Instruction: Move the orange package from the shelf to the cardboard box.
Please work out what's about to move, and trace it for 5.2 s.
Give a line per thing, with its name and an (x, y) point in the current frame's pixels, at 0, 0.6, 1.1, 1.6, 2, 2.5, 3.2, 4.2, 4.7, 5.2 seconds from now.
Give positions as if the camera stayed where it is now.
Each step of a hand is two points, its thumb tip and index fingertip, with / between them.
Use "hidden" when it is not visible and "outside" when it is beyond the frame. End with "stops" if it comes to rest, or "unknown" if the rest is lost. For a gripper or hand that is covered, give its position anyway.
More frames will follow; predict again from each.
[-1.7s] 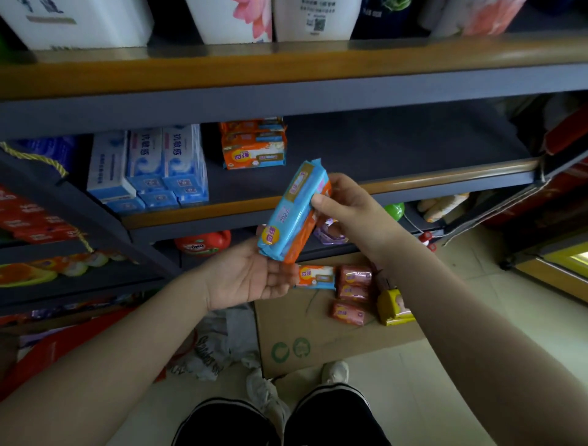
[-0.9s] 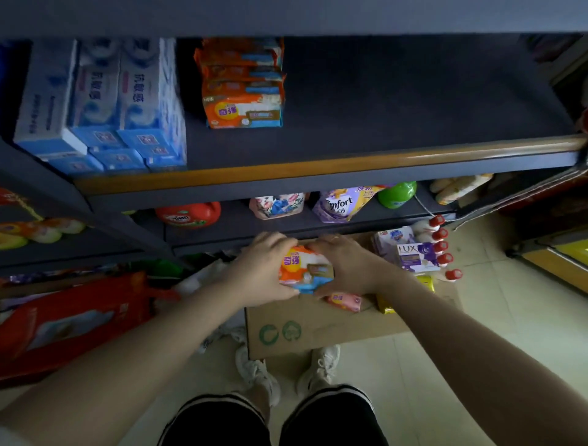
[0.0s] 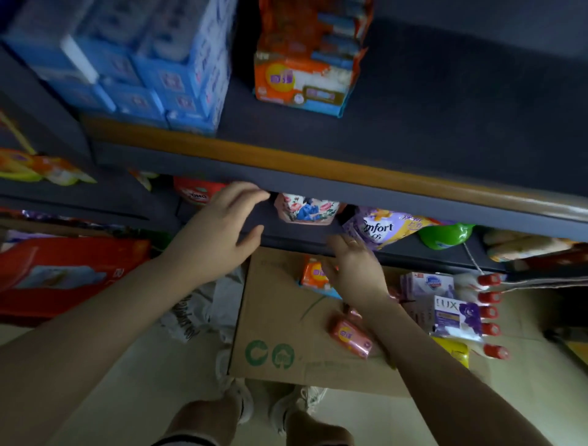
orange and blue soap package: (301, 85) (290, 79) (245, 100) (291, 166) (306, 210) (371, 284) (331, 277) (336, 275) stops
orange and blue soap package: (308, 50) (308, 50) (308, 50) (308, 50) (308, 50) (308, 50) (308, 50) (308, 50) (298, 77) (296, 165)
left hand: (262, 221)/(265, 195) (205, 130)/(211, 76) (237, 97)/(232, 42) (254, 180)/(262, 135) (274, 215)/(291, 251) (348, 239)/(346, 241) (279, 247)/(286, 237) (193, 119)/(197, 57) (196, 120)/(204, 82) (285, 174)/(271, 108)
right hand: (324, 255)/(326, 239) (330, 120)/(327, 73) (267, 157)/(270, 113) (298, 167)/(323, 121) (406, 126)/(362, 197) (367, 299)/(378, 256) (337, 290)/(346, 261) (322, 88)/(333, 31) (326, 100)/(336, 66) (316, 201)/(322, 162)

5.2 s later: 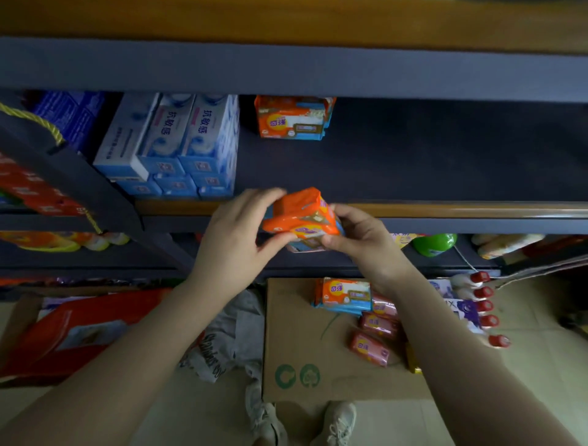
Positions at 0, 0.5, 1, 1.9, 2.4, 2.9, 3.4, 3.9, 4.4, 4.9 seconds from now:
orange and blue soap package: (301, 219) (348, 258) (371, 302) (334, 331) (341, 332) stops
orange and blue soap package: (291, 122) (291, 122) (291, 122) (291, 122) (291, 122) (291, 122) (291, 122) (289, 140) (323, 187) (360, 242)
left hand: (296, 227)/(280, 186) (323, 261)/(321, 246) (356, 305)/(360, 332) (318, 312)/(313, 298) (290, 323)/(294, 320) (258, 243)/(261, 218) (236, 191)/(221, 148) (246, 185)/(221, 135) (311, 200)/(284, 162) (334, 245)/(324, 233)
right hand: (319, 239)/(318, 211) (375, 257)/(373, 238) (393, 258)/(400, 286) (339, 348)/(338, 308) (343, 337)/(345, 310) (316, 239)/(312, 233) (305, 146)/(304, 103) (305, 151)/(313, 126) (339, 204)/(348, 176) (396, 235)/(390, 210)

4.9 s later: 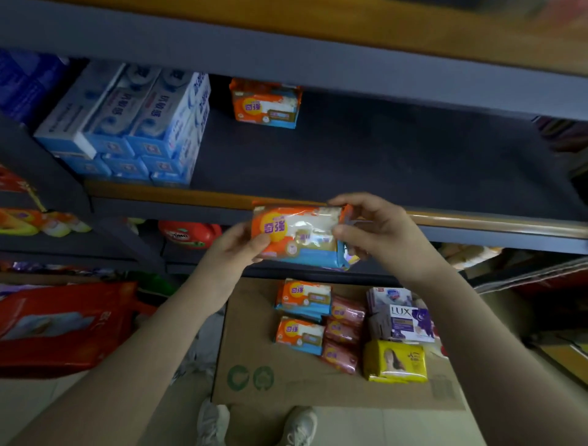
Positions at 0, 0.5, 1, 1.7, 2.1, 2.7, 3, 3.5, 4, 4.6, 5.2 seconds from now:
orange and blue soap package: (301, 236) (298, 290) (305, 326) (298, 330) (298, 330) (298, 330) (298, 330) (298, 330) (298, 330) hidden hidden
orange and blue soap package: (266, 109) (266, 109) (266, 109) (266, 109) (266, 109) (260, 128) (246, 130) (239, 199) (292, 278) (310, 330) (294, 330)
left hand: (277, 237)/(272, 227) (282, 272)/(277, 272) (285, 316)/(285, 310) (237, 273)/(248, 267) (186, 169)/(190, 140) (181, 169)/(180, 138) (183, 165)/(181, 136) (217, 207)/(210, 166) (266, 267)/(271, 250) (292, 308)/(293, 324) (271, 316)/(275, 307)
right hand: (331, 229)/(326, 205) (319, 291)/(314, 272) (314, 347)/(321, 306) (294, 314)/(296, 292) (265, 168)/(267, 157) (292, 132)/(291, 102) (266, 143)/(271, 119) (257, 223)/(262, 189) (309, 255)/(314, 255) (329, 296)/(330, 306) (307, 342)/(311, 309)

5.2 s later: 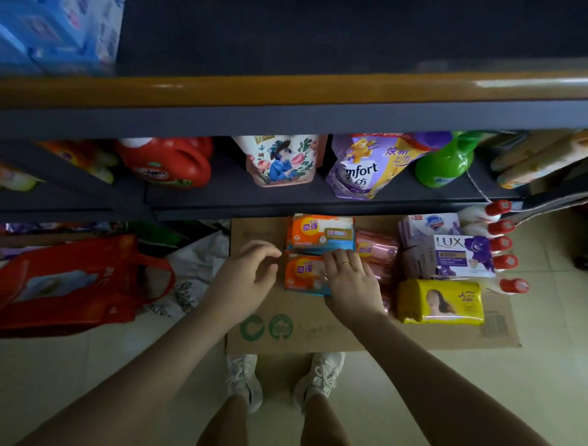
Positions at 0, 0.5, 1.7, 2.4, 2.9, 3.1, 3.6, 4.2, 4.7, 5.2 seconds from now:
orange and blue soap package: outside outside outside (207, 88) (295, 224) (306, 258) (320, 267) (327, 267) stops
left hand: (275, 261)/(280, 250) (212, 161)/(214, 135) (190, 12)/outside (173, 88)/(164, 54) (281, 195)/(283, 222) (287, 224)/(289, 236) (276, 264)/(275, 255) (211, 130)/(225, 116) outside/(185, 27) outside/(181, 22)
right hand: (326, 286)/(328, 248) (316, 182)/(308, 169) outside (212, 117)/(245, 25) (348, 174)/(346, 212) (318, 269)/(329, 247) (334, 284)/(343, 239) (305, 181)/(301, 166) outside outside

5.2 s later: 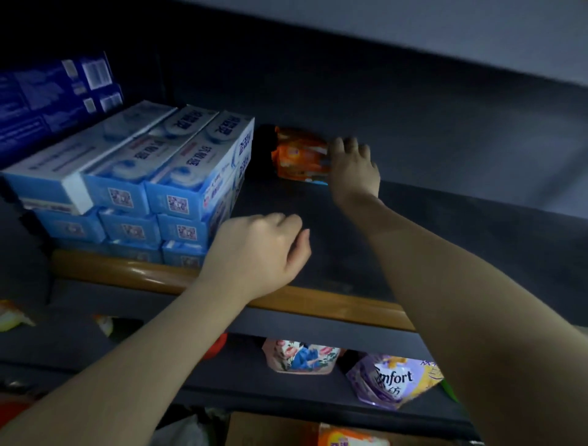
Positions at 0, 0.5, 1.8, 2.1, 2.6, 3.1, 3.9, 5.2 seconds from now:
orange and blue soap package: (303, 160) (349, 205) outside outside outside stops
orange and blue soap package: hidden (305, 162) (305, 162) (305, 162) (305, 162) (305, 162) (302, 153) (350, 327)
left hand: (302, 226)/(285, 243) (325, 205)/(293, 156) outside/(338, 431) (308, 445)/(309, 429) (308, 427)/(320, 410) (303, 303)/(312, 287) (294, 227)/(281, 244) (321, 343)/(318, 281)
right hand: (339, 170)/(339, 141) (363, 243)/(365, 214) outside/(391, 427) outside/(374, 412) outside/(368, 407) (398, 347)/(376, 336) (325, 163)/(332, 134) (418, 372)/(438, 326)

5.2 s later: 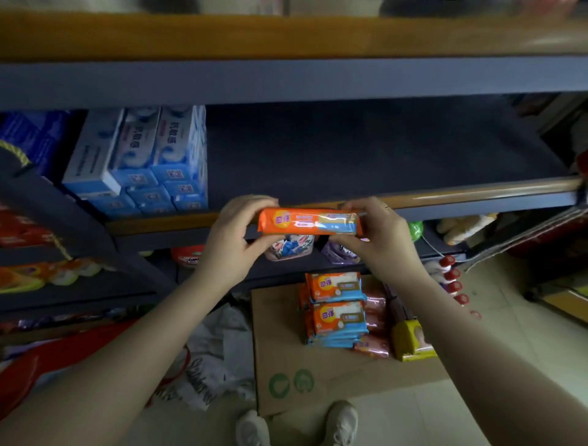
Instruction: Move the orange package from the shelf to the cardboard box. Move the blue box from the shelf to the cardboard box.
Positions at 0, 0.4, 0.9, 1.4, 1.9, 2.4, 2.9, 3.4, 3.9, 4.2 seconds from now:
orange and blue soap package: (309, 222) (315, 255) (330, 302) (334, 313) (334, 312) (334, 312) (334, 312) (334, 312) hidden hidden
blue toothpaste box: (175, 143) (175, 143) (175, 143) (175, 143) (175, 143) (175, 143) (184, 150) (177, 232) (260, 290) (301, 319)
left hand: (282, 233)/(274, 203) (306, 261)/(305, 234) (324, 287)/(321, 292) (325, 324)/(326, 316) (205, 287)/(200, 258) (121, 225)/(125, 170) (128, 207)/(132, 154) (168, 207)/(175, 204) (243, 273)/(258, 268) (275, 277)/(290, 285)
right hand: (330, 234)/(339, 210) (332, 269)/(340, 237) (361, 320)/(361, 291) (370, 318)/(361, 288) (308, 260)/(295, 257) (177, 192)/(160, 144) (160, 156)/(195, 151) (208, 300)/(205, 273) (292, 308)/(262, 318) (296, 351)/(295, 354)

